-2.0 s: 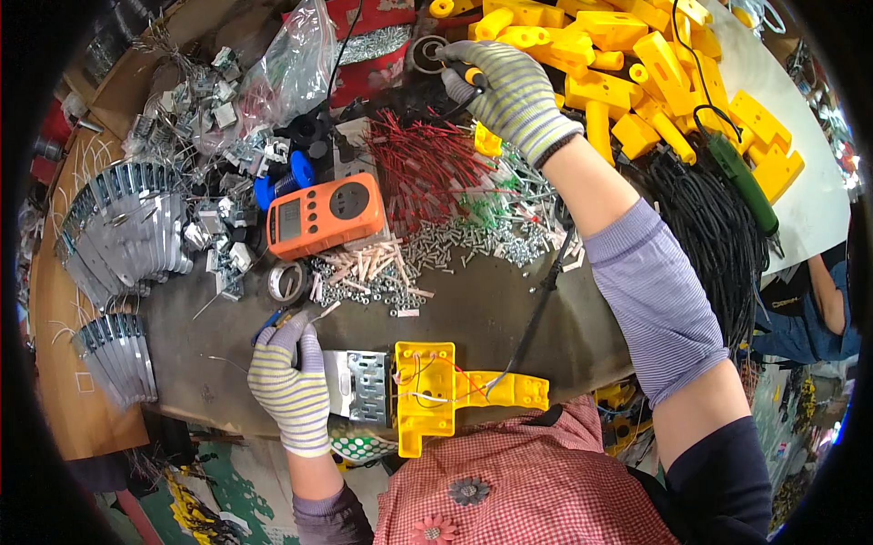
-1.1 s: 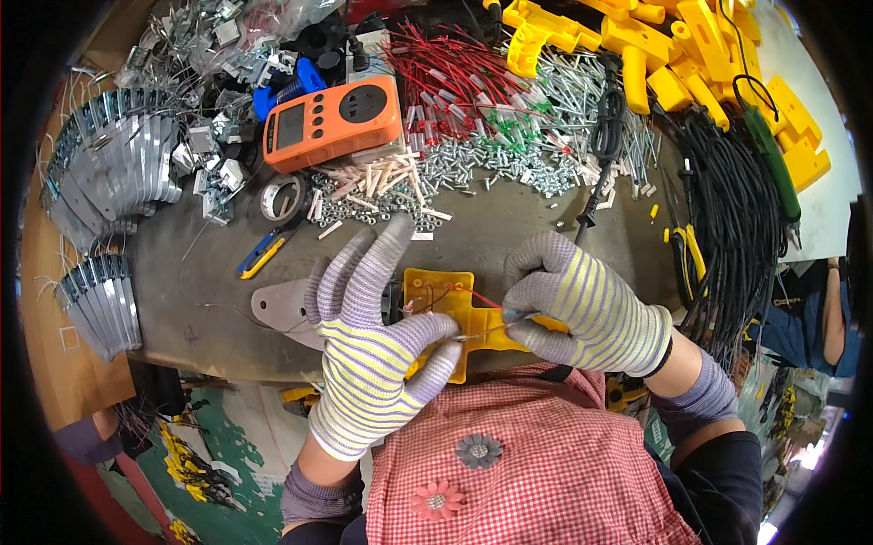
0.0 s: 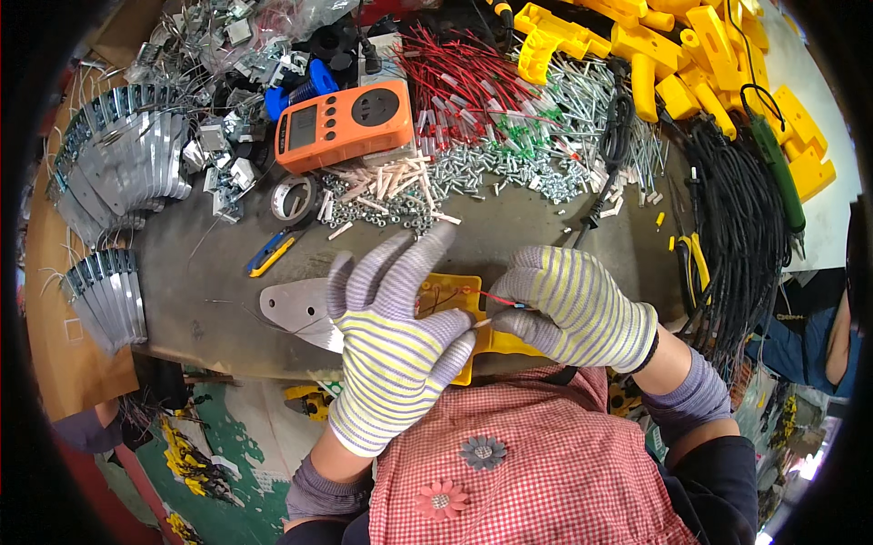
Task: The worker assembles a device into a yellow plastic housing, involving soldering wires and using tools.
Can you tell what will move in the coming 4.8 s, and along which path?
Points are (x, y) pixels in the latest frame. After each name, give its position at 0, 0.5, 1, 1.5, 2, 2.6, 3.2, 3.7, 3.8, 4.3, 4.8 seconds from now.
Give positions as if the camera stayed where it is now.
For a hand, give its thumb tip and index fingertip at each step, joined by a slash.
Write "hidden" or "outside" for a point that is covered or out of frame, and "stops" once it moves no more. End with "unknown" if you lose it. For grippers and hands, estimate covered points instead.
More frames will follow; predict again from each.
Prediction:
yellow housing with metal heating plate: (453, 307) (443, 313) (463, 304) (476, 319) (486, 323) (503, 314) (521, 327) (535, 337) (538, 339) (480, 315) (490, 305)
black power cord: (593, 218) (590, 219) (587, 215) (588, 211) (590, 206) (602, 204) (639, 193) (622, 198) (636, 195) stops
small white insulating sleeve: hidden hidden hidden (596, 217) (545, 280) hidden hidden hidden hidden hidden (557, 262)
left hand: (459, 339)/(455, 331) (445, 341)/(444, 320) (495, 320)/(495, 311) (491, 305)/(491, 292) (496, 305)/(493, 288) (506, 306)/(504, 289) (487, 300)/(476, 283) (457, 301)/(439, 290) (459, 310)/(437, 273) (360, 362)/(350, 273) (449, 356)/(416, 267)
right hand: (502, 327)/(501, 299) (510, 336)/(512, 311) (532, 326)/(535, 298) (605, 220)/(610, 207) (557, 287)/(553, 266) (554, 297)/(548, 280) (481, 303)/(482, 280) (479, 287)/(487, 264) (504, 236)/(504, 228) (558, 199)/(561, 200) (629, 189)/(617, 169)

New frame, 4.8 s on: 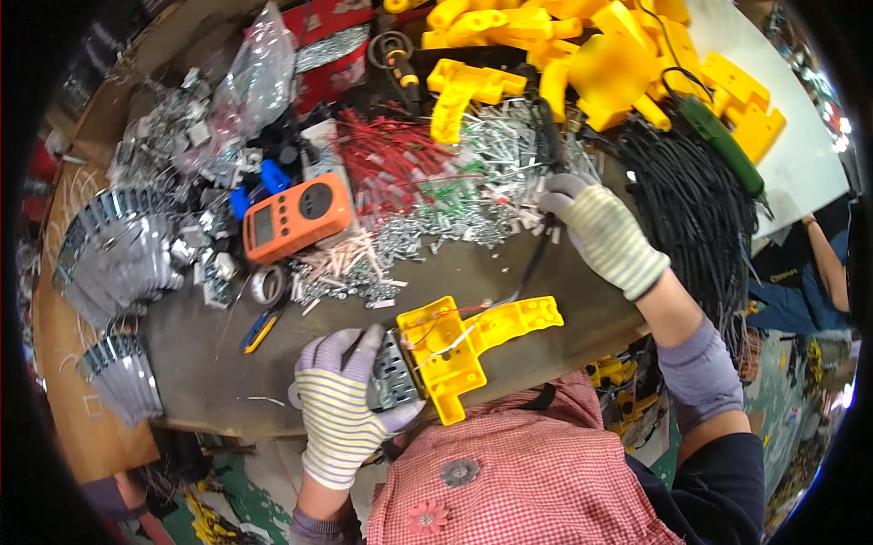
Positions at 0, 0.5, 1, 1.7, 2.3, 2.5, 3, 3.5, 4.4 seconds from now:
white and metal thermostat with probe: hidden hidden hidden hidden hidden (492, 270) (507, 432) (596, 375) (558, 381)
left hand: (420, 403)/(374, 332) (210, 307)/(205, 303) (203, 342)/(197, 335) (218, 210)/(221, 207) (79, 83)/(113, 69) (189, 368)/(274, 304) (370, 448)/(380, 432) (410, 412)/(369, 341) (414, 415)/(372, 340)
right hand: (562, 215)/(546, 200) (548, 353)/(548, 345) (533, 365)/(526, 362) (531, 364)/(522, 359) (533, 374)/(529, 371) (510, 391)/(532, 274) (520, 442)/(503, 433) (569, 371)/(562, 359) (528, 385)/(507, 368)

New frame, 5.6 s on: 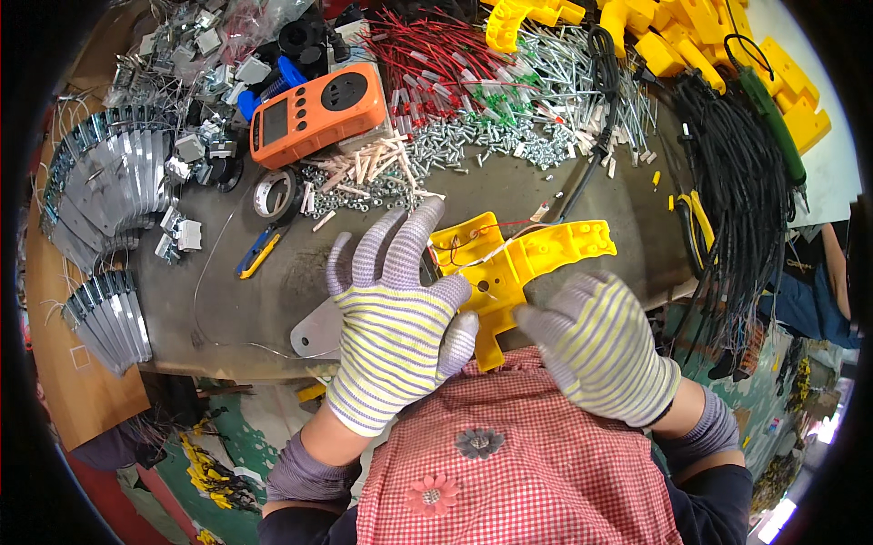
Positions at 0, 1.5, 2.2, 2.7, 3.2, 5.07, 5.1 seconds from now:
thin solder wire: (211, 342) (211, 342) (211, 342) (211, 342) (211, 342) (260, 325) (260, 326)
white and metal thermostat with probe: hidden (534, 328) (534, 314) (487, 308) (494, 309) stops
left hand: (468, 319)/(450, 297) (479, 327)/(461, 284) (486, 329)/(464, 279) (488, 352)/(471, 272) (483, 343)/(468, 264) (412, 319)/(415, 311) (415, 319)/(416, 315)
right hand: (542, 340)/(533, 320) (545, 347)/(546, 290) (547, 345)/(542, 286) (511, 328)/(496, 303) (513, 333)/(505, 286) (635, 64)/(606, 79) (633, 64)/(604, 81)

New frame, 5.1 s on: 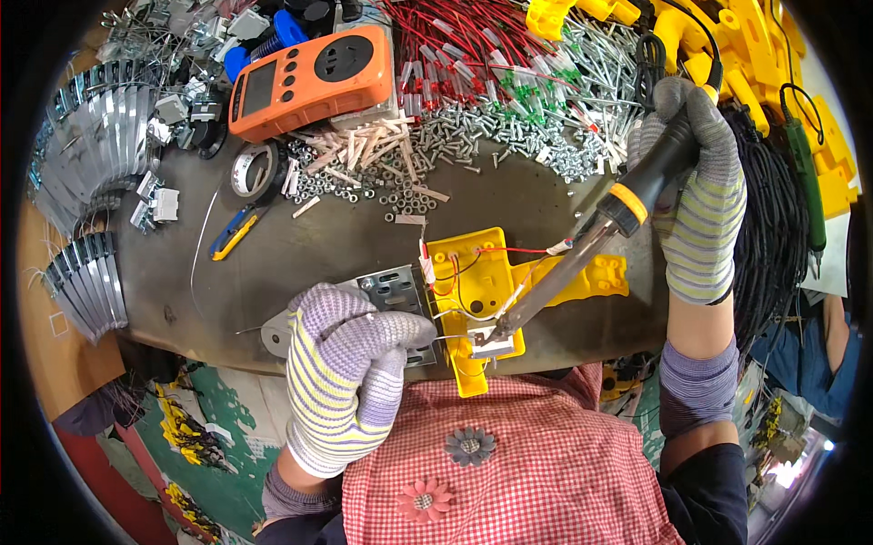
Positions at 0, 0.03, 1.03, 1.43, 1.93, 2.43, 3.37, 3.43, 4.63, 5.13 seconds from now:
black and orange soldering iron: (614, 218) (612, 217) (595, 223) (601, 225) (610, 227) (615, 232) (674, 280) (670, 283) (645, 303) (645, 302)
thin solder wire: (225, 331) (225, 332) (202, 313) (194, 306) stops
left hand: (393, 341)/(398, 332) (397, 340)/(399, 335) (316, 255)/(299, 238) (417, 289)/(405, 252) (431, 294)/(428, 265) (444, 331)/(459, 310) (445, 337)/(458, 324) (444, 340)/(457, 327) (454, 353)/(451, 344) (452, 354)/(454, 343)
right hand: (698, 91)/(660, 98) (695, 91)/(658, 99) (680, 92)/(641, 96) (684, 97)/(646, 102) (693, 100)/(651, 103) (704, 111)/(659, 108) (765, 216)/(730, 192) (759, 228)/(726, 202) (739, 243)/(711, 238) (740, 244)/(710, 235)

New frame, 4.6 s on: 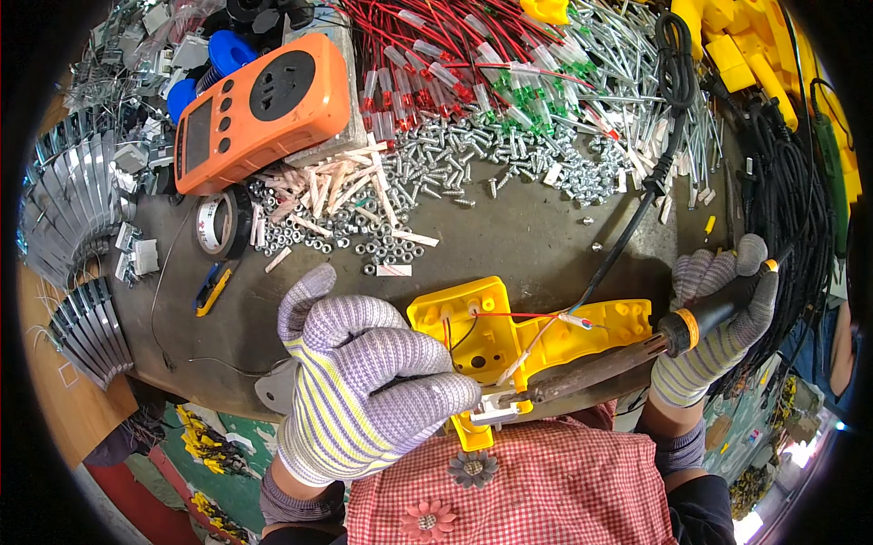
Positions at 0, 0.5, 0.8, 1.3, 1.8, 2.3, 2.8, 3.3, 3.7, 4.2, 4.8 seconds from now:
black and orange soldering iron: (668, 338) (668, 337) (669, 336) (671, 312) (656, 315) (651, 326) (648, 327) (646, 331) (644, 334) (647, 329) (645, 318)
thin solder wire: (188, 360) (188, 360) (188, 360) (188, 360) (195, 360) (219, 386) (218, 386) (192, 357) (221, 384) (219, 374) (219, 374)
small white insulating sleeve: (577, 322) (577, 322) (577, 322) (577, 322) (577, 322) (577, 322) (577, 322) (577, 322) (577, 322) (577, 322) (492, 352)
left hand: (455, 412)/(451, 403) (454, 411)/(454, 402) (456, 413)/(451, 402) (423, 397)/(396, 334) (328, 397)/(330, 367) (413, 410)/(428, 392) (434, 408)/(445, 390) (400, 421)/(405, 391) (423, 419)/(446, 397) (495, 346)/(524, 271) (488, 397)/(480, 304)
right hand: (775, 274)/(745, 266) (775, 275)/(744, 262) (777, 281)/(745, 253) (771, 270)/(742, 231) (762, 266)/(735, 244) (764, 266)/(734, 245) (766, 265)/(733, 248) (768, 272)/(736, 251) (765, 274)/(737, 251) (766, 282)/(735, 256) (767, 275)/(733, 239)

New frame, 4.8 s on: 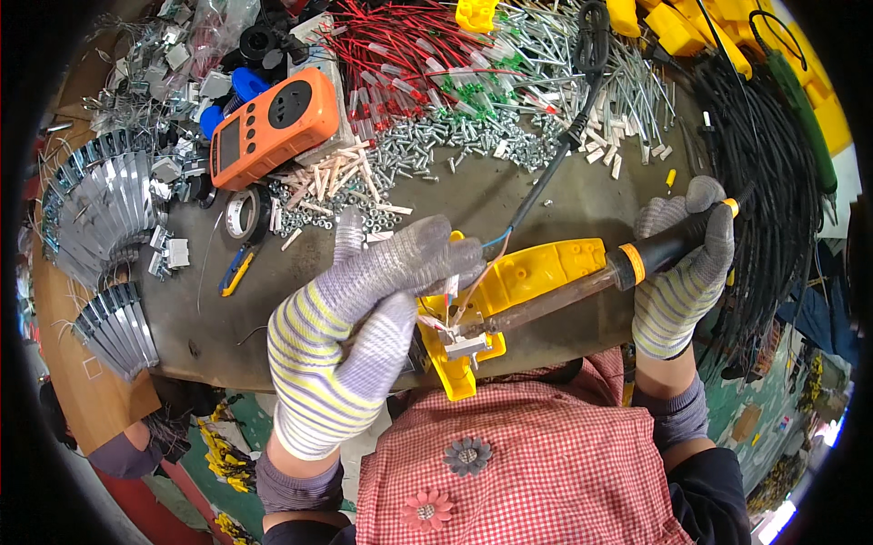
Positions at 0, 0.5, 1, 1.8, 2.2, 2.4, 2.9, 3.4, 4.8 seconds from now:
black and orange soldering iron: (615, 271) (620, 268) (618, 266) (643, 277) (645, 278) (644, 279) (646, 281) (647, 285) (660, 3)
white and metal thermostat with probe: (465, 345) (465, 345) (465, 345) (473, 336) (471, 333) (472, 332) (472, 332) (474, 329) (470, 338)
small white insulating sleeve: (452, 285) (462, 309) hidden hidden hidden hidden hidden hidden hidden
left hand: (435, 301)/(431, 239) (437, 320)/(453, 243) (433, 299)/(465, 226) (425, 312)/(441, 209) (451, 313)/(452, 223) (453, 309)/(457, 219) (453, 310)/(457, 228) (443, 312)/(456, 218) (447, 316)/(451, 237)
right hand: (728, 207)/(690, 185) (734, 214)/(696, 192) (733, 205)/(696, 187) (747, 212)/(713, 202) (744, 214)/(707, 192) (742, 205)/(710, 195) (742, 204)/(710, 196) (744, 206)/(712, 197) (766, 81)/(735, 36)

